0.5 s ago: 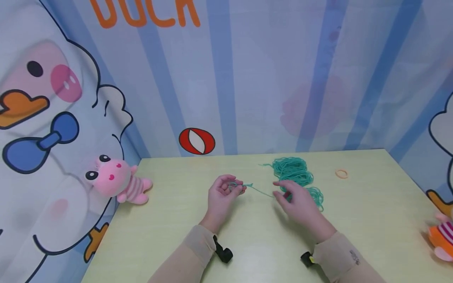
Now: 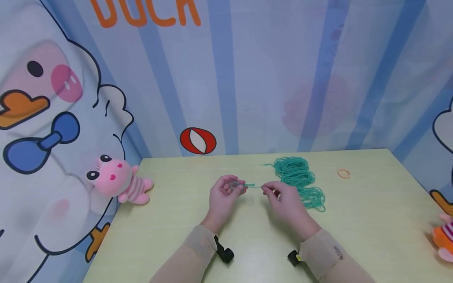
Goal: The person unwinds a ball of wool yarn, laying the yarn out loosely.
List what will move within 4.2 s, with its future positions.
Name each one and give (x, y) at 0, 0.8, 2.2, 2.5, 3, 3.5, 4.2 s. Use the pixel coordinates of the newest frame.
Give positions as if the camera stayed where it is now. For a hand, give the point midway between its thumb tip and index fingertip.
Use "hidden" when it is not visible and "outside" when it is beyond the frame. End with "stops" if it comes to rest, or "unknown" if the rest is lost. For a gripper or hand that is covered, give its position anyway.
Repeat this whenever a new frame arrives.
teal wool yarn: (249, 186) (250, 182) (248, 188) (252, 187) (258, 180) (259, 186) (250, 190)
right hand: (259, 185) (304, 177) (252, 187) (266, 182) (297, 180) (302, 187) (253, 191)

